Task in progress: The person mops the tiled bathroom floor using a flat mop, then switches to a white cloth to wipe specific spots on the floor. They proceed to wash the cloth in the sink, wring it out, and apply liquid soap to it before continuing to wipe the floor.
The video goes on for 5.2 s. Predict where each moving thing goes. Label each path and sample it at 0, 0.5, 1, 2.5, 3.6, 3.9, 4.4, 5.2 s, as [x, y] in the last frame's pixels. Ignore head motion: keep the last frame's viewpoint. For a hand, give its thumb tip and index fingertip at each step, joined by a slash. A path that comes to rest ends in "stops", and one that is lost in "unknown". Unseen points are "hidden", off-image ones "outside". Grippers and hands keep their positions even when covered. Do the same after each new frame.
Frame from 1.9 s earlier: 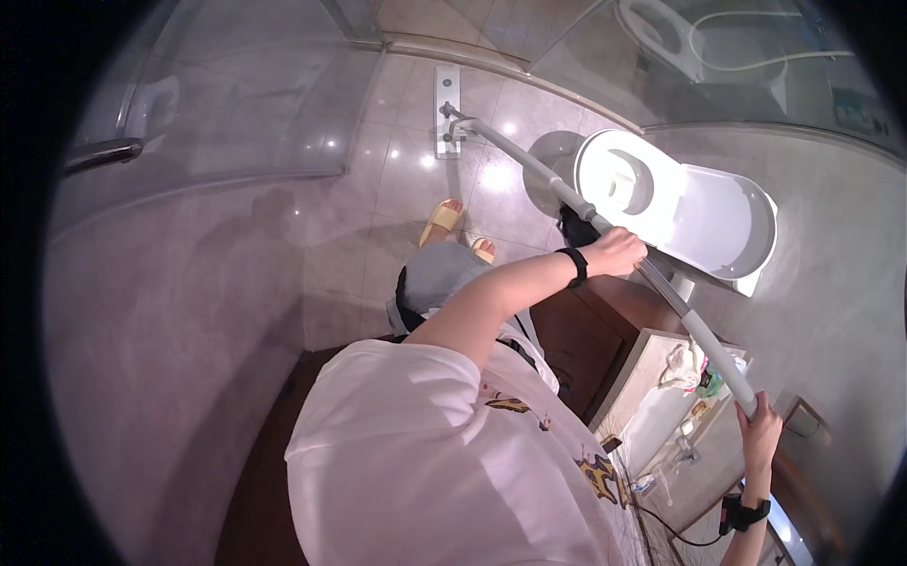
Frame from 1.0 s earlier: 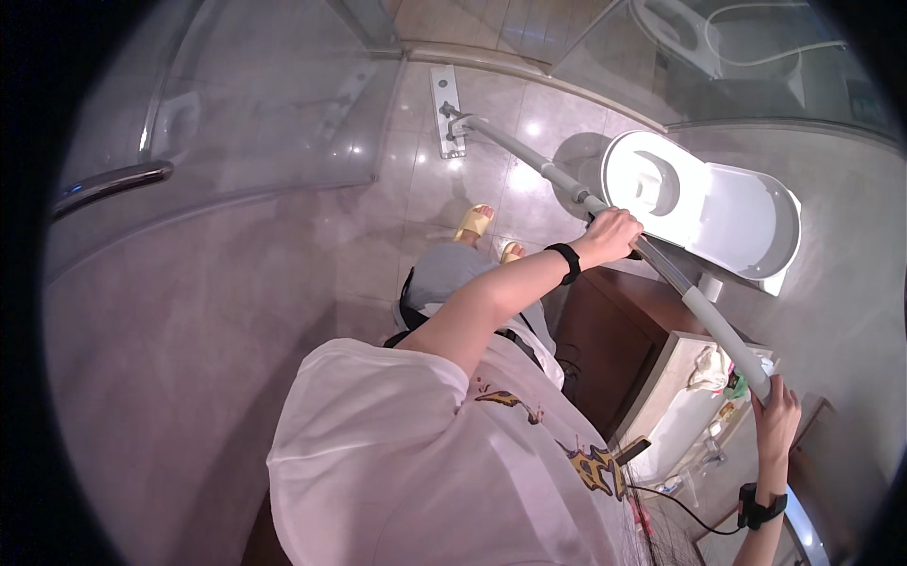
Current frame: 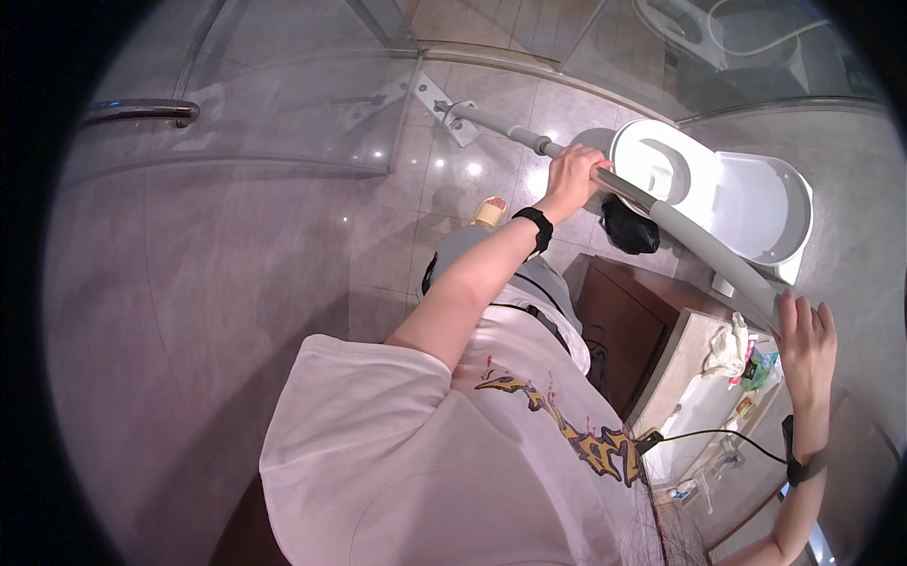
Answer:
white and grey flat mop: [560, 153] [563, 164] [556, 179] [594, 163] [555, 138] [562, 148] [571, 142] [564, 157]
left hand: [607, 165]/[598, 168] [608, 163]/[602, 166] [600, 173]/[604, 171] [654, 186]/[666, 182] [616, 182]/[616, 183] [622, 194]/[623, 196] [627, 179]/[630, 181] [608, 190]/[613, 188]
right hand: [792, 319]/[791, 293] [811, 298]/[805, 273] [829, 283]/[822, 265] [875, 340]/[878, 314] [768, 345]/[774, 317] [760, 353]/[767, 324] [763, 317]/[769, 291] [726, 331]/[731, 294]

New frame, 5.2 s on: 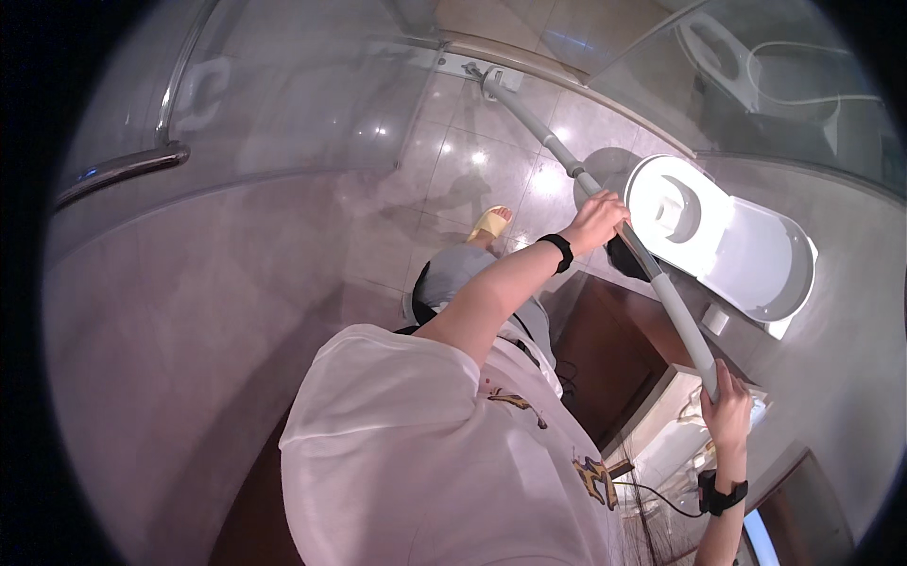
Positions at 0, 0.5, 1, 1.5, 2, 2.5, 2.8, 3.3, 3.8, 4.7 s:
white and grey flat mop: [584, 181] [582, 178] [569, 174] [568, 174] [636, 107] [589, 139] [568, 110] [561, 74] [558, 64] [558, 58]
brown wooden door: [255, 509] [255, 509] [255, 509] [255, 509] [255, 509] [255, 509] [255, 509] [393, 545] [314, 465] [240, 374]
left hand: [620, 222]/[625, 222] [606, 207]/[615, 211] [582, 202]/[590, 207] [577, 212]/[589, 208] [485, 225]/[478, 194] outside outside outside [361, 458]/[351, 463] [229, 282]/[215, 299]
right hand: [709, 392]/[722, 360] [700, 383]/[714, 348] [677, 378]/[690, 343] [668, 375]/[684, 347] [868, 186]/[859, 179] unknown

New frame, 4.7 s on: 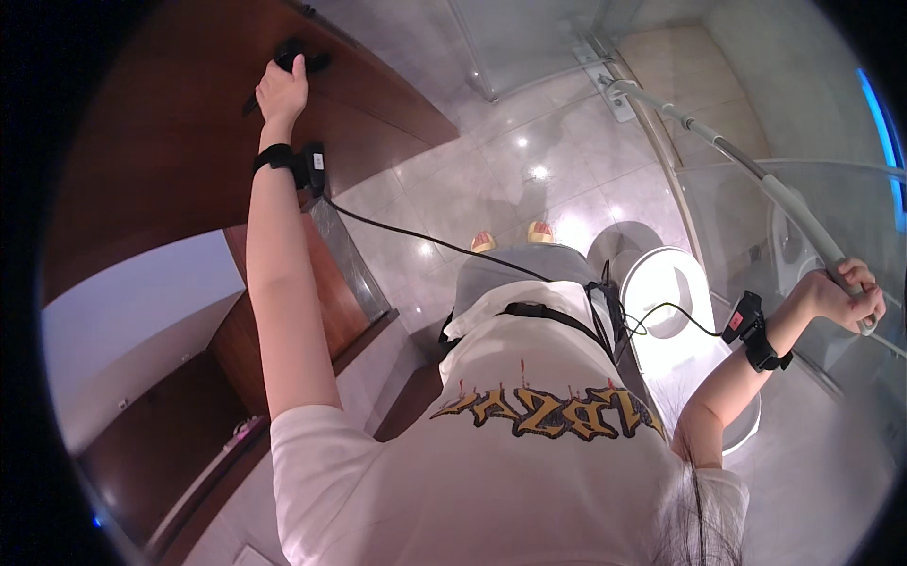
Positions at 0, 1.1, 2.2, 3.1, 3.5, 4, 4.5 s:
white and grey flat mop: [713, 140] [718, 147] [699, 165] [545, 207] [513, 233] [512, 197] [477, 176]
brown wooden door: [227, 141] [223, 134] outside stops
left hand: [302, 56]/[274, 62] [284, 52]/[254, 64] [672, 202]/[668, 215] [518, 235]/[502, 247] [491, 270]/[475, 280] [496, 231]/[482, 238] [450, 205]/[445, 199]
right hand: [876, 289]/[867, 291] [874, 339]/[867, 332] [710, 404]/[703, 383] [420, 348]/[408, 349] [386, 382]/[374, 381] [380, 325]/[370, 333] [328, 283]/[321, 291]

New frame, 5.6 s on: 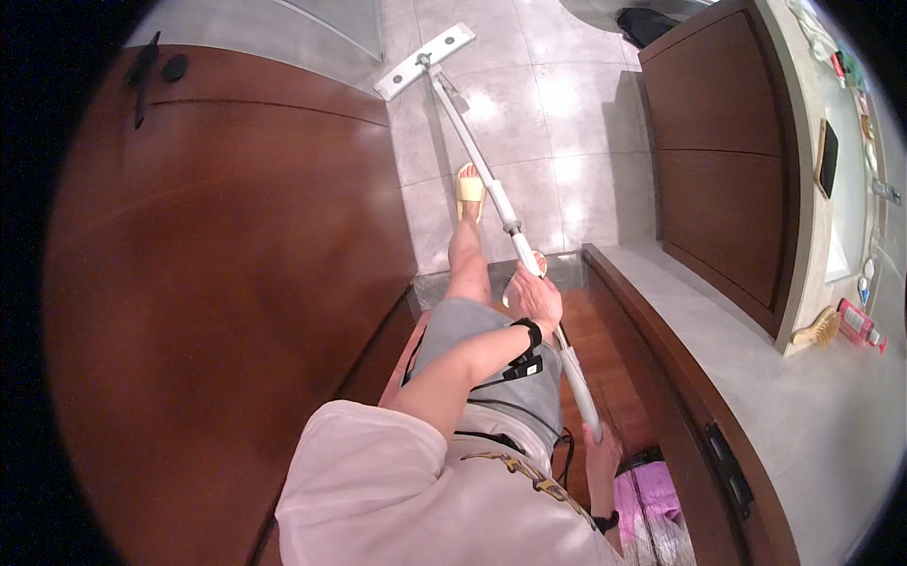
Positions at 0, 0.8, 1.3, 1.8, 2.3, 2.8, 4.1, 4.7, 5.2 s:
white and grey flat mop: [517, 238] [545, 318] [518, 209] [523, 353] [548, 147] [561, 159] [539, 271] [530, 337] [514, 304]
left hand: [547, 280]/[526, 267] [571, 435]/[567, 432] [538, 283]/[529, 283] [542, 466]/[537, 462] [563, 231]/[558, 230] [567, 233]/[561, 233] [571, 352]/[564, 350] [566, 428]/[564, 426] [546, 391]/[543, 389]
right hand: [589, 428]/[598, 434] [577, 533]/[582, 538] [538, 423]/[537, 435] outside [571, 353]/[577, 363] [564, 349]/[562, 364] [585, 457]/[594, 457] [590, 510]/[599, 505] [567, 485]/[576, 484]

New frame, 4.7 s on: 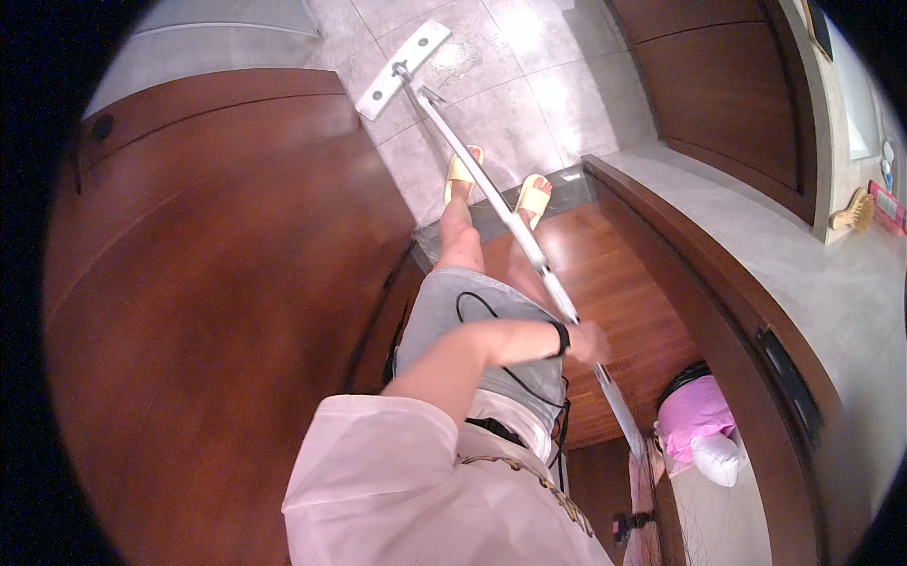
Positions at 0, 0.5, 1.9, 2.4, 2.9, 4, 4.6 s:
white and grey flat mop: [539, 262] [510, 230] [578, 271] [507, 179] [414, 53] [162, 65] [177, 46]
left hand: [598, 356]/[595, 355] [566, 318]/[563, 316] [674, 374]/[645, 380] [607, 254]/[568, 270] [481, 26]/[485, 76] unknown
right hand: [641, 446]/[651, 440] [611, 422]/[620, 420] [744, 524]/[747, 531] [716, 469]/[730, 467] [829, 482]/[851, 469] unknown

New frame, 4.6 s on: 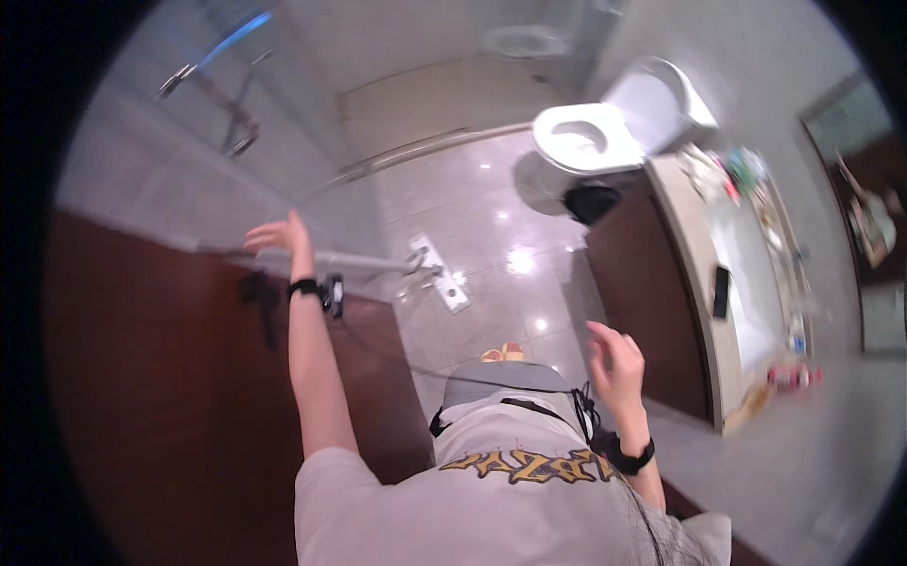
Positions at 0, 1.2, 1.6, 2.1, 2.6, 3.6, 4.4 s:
black smartphone: [720, 291] [720, 291] [720, 291] [720, 291] [709, 287] [724, 183] [741, 185]
thin white wiping cloth: hidden hidden [769, 152] [747, 181] [686, 160] [656, 160] [730, 257]
left hand: [297, 210]/[255, 236] [520, 253]/[519, 253] [698, 198]/[699, 183] [747, 203]/[744, 167] [687, 152]/[676, 149] [655, 155]/[645, 150] [736, 244]/[730, 244]
right hand: [602, 347]/[597, 328] [750, 186]/[746, 182] [782, 172]/[779, 156] [765, 210]/[756, 196] [694, 300]/[714, 298] [727, 189]/[733, 197] [782, 287]/[785, 281]

